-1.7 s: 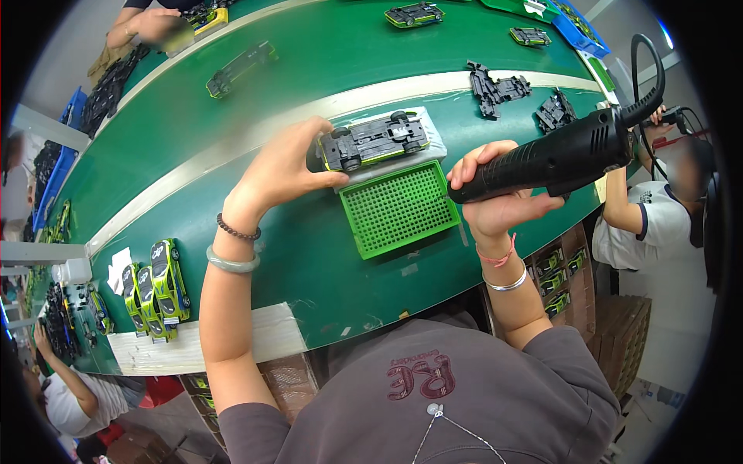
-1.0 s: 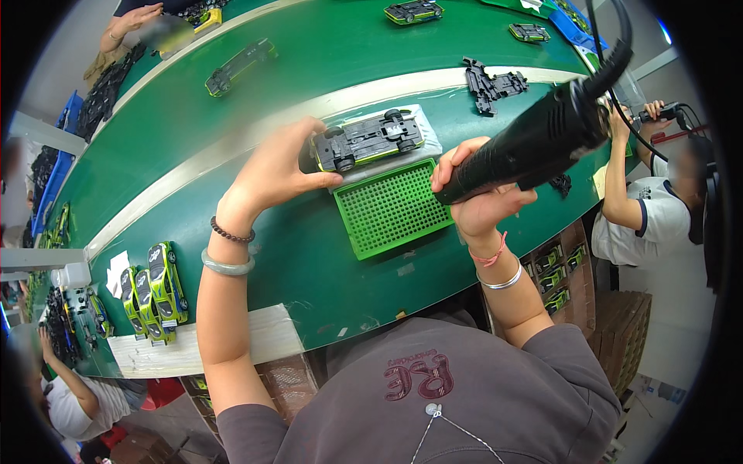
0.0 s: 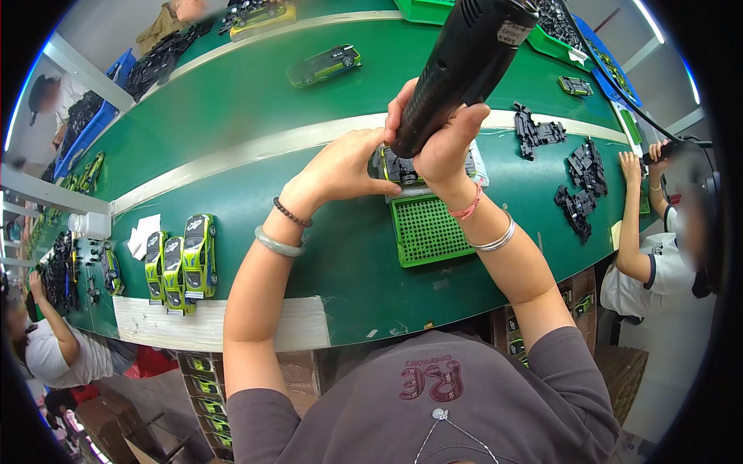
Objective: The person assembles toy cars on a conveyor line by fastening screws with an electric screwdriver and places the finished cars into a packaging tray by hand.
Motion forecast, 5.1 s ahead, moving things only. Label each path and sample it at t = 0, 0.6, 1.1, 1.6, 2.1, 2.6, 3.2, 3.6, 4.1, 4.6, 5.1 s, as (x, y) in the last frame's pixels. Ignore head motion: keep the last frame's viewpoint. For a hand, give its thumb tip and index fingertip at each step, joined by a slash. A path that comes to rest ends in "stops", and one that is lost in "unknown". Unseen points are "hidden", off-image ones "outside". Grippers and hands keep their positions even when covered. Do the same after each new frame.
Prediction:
black electric screwdriver: (462, 64) (417, 74) (427, 62) (571, 164) (560, 163) (559, 161) (552, 143) (552, 149) (551, 129) (562, 117) (551, 165)
lime green toy car: (412, 166) (423, 165) (423, 161) (241, 111) (381, 88) (331, 100) (120, 299) (267, 460) hidden hidden hidden
left hand: (395, 191)/(401, 141) (396, 191)/(398, 148) (394, 187)/(393, 147) (255, 107)/(251, 79) (399, 75)/(394, 60) (314, 117)/(328, 90) (135, 317)/(115, 302) (272, 458)/outside (248, 459)/(249, 463) (231, 443)/(232, 448) (234, 455)/(236, 456)
right hand: (500, 116)/(397, 105) (445, 106)/(383, 123) (470, 93)/(395, 112) (584, 196)/(532, 164) (572, 195)/(521, 163) (568, 196)/(521, 163) (571, 169)/(525, 139) (569, 176)/(510, 146) (566, 130)/(513, 117) (582, 131)/(537, 114) (570, 166)/(509, 150)

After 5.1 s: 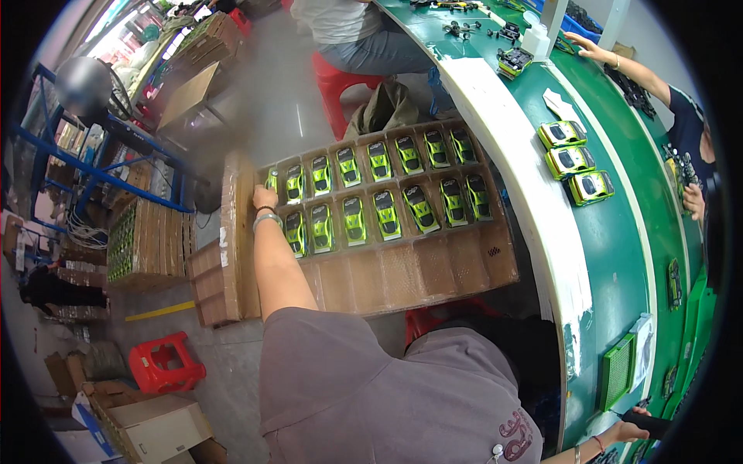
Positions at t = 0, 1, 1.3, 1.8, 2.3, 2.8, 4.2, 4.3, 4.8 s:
black electric screwdriver: (648, 425) (634, 441) (639, 431) (642, 434) hidden (643, 436) hidden hidden hidden
lime green toy car: (674, 284) (674, 284) (678, 298) (666, 345) (644, 357) stops
left hand: (268, 185)/(265, 187) (637, 205)/(650, 195) (669, 291)/(680, 287) (657, 342)/(668, 337) (633, 355)/(647, 352) stops

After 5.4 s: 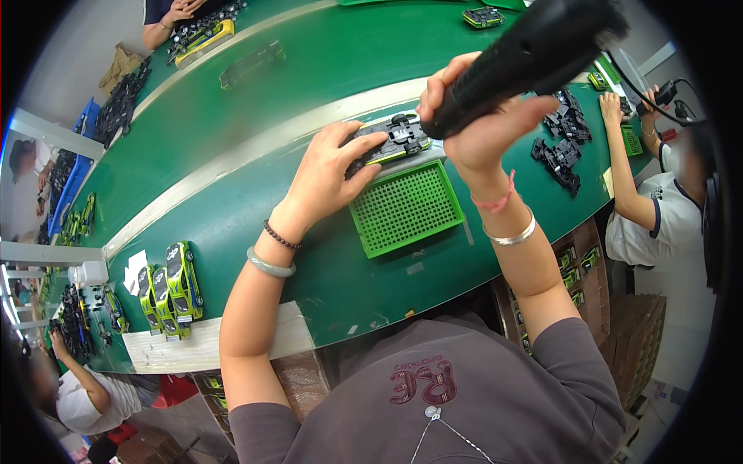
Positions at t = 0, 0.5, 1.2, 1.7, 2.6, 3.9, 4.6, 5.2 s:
black electric screwdriver: (522, 64) (466, 100) (442, 97) (399, 38) (317, 61) (521, 114) (514, 98) (503, 82)
lime green toy car: (385, 143) (381, 144) (375, 147) (373, 150) (375, 145) (381, 52) (131, 345) outside
right hand: (559, 110)/(437, 81) (502, 150)/(400, 133) (459, 154)/(387, 141) (451, 75)/(334, 83) (344, 80)/(312, 120) (537, 149)/(478, 129) (538, 114)/(486, 98) (522, 97)/(471, 81)

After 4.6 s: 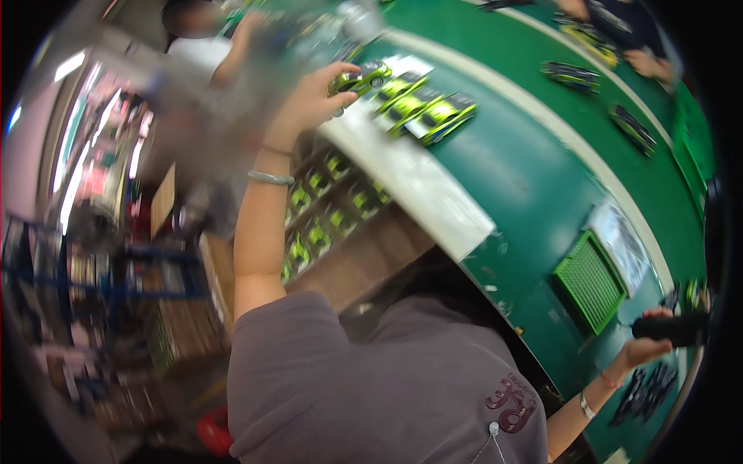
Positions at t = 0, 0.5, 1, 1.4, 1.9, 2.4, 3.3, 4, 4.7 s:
black electric screwdriver: (671, 328) (679, 312) (679, 329) (671, 334) (670, 330) (674, 332) (671, 340) (665, 325) hidden
lime green toy car: (360, 79) (265, 322) (271, 322) hidden hidden hidden hidden hidden hidden
lime green toy car: (571, 77) (571, 77) (571, 77) (571, 77) (581, 84) (636, 215) (628, 245) stops
left hand: (350, 98)/(355, 73) (268, 318)/(258, 313) (248, 270)/(245, 267) (439, 108)/(441, 93) (571, 90)/(576, 73) (612, 216)/(630, 202) (605, 250)/(628, 242) stops
right hand: (669, 351)/(663, 308) (677, 329)/(670, 289) (679, 349)/(668, 310) (658, 359)/(655, 317) (658, 355)/(650, 313) (662, 355)/(653, 312) (644, 391)/(649, 298) (645, 358)/(632, 285) unknown

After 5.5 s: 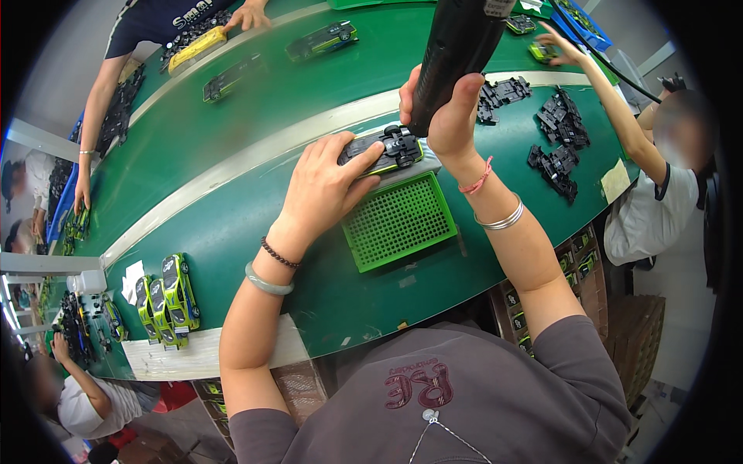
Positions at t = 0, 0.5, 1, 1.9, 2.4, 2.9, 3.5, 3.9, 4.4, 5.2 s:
black electric screwdriver: (455, 56) (533, 90) (531, 164) (557, 130) (353, 54) (351, 60) (452, 32) (467, 29) (500, 35) (442, 28)
lime green toy car: (378, 153) (381, 150) (376, 151) (369, 153) (368, 159) stops
right hand: (483, 73)/(411, 92) (557, 139)/(444, 100) (557, 223)/(461, 171) (591, 197)/(463, 133) (387, 110)/(307, 114) (375, 102)/(311, 117) (512, 100)/(343, 73) (538, 100)/(354, 59) (575, 113)/(400, 38) (507, 76)/(351, 60)

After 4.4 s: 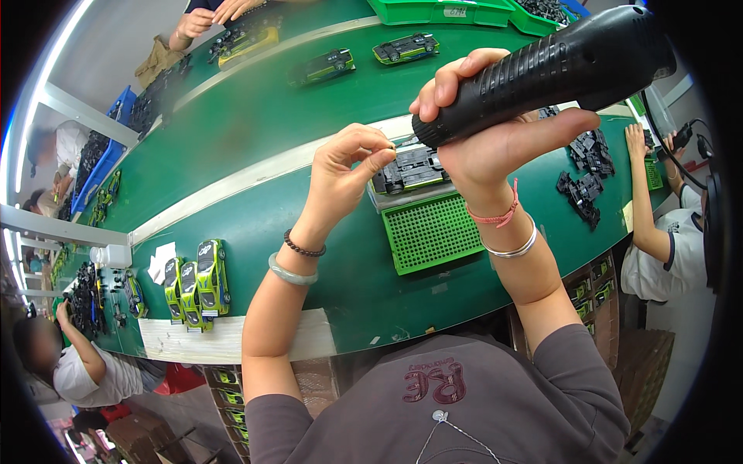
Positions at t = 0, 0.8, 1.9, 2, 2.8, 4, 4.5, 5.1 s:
black electric screwdriver: (543, 74) (497, 63) (354, 91) (352, 91) (558, 154) (557, 145) (548, 137) (563, 135)
lime green toy car: (416, 169) (416, 169) (418, 165) (416, 167) (269, 132) (152, 308) (322, 461) (329, 456)
left hand: (392, 156)/(391, 150) (394, 163)/(389, 144) (389, 201)/(383, 146) (389, 200)/(382, 145) (294, 123)/(283, 107) (165, 331)/(141, 318) (320, 457)/outside (270, 460)/(273, 463)
right hand: (599, 144)/(464, 69) (547, 110)/(415, 80) (372, 123)/(360, 144) (373, 123)/(360, 145) (569, 188)/(520, 163) (573, 170)/(526, 145) (572, 155)/(524, 131) (586, 156)/(534, 132)

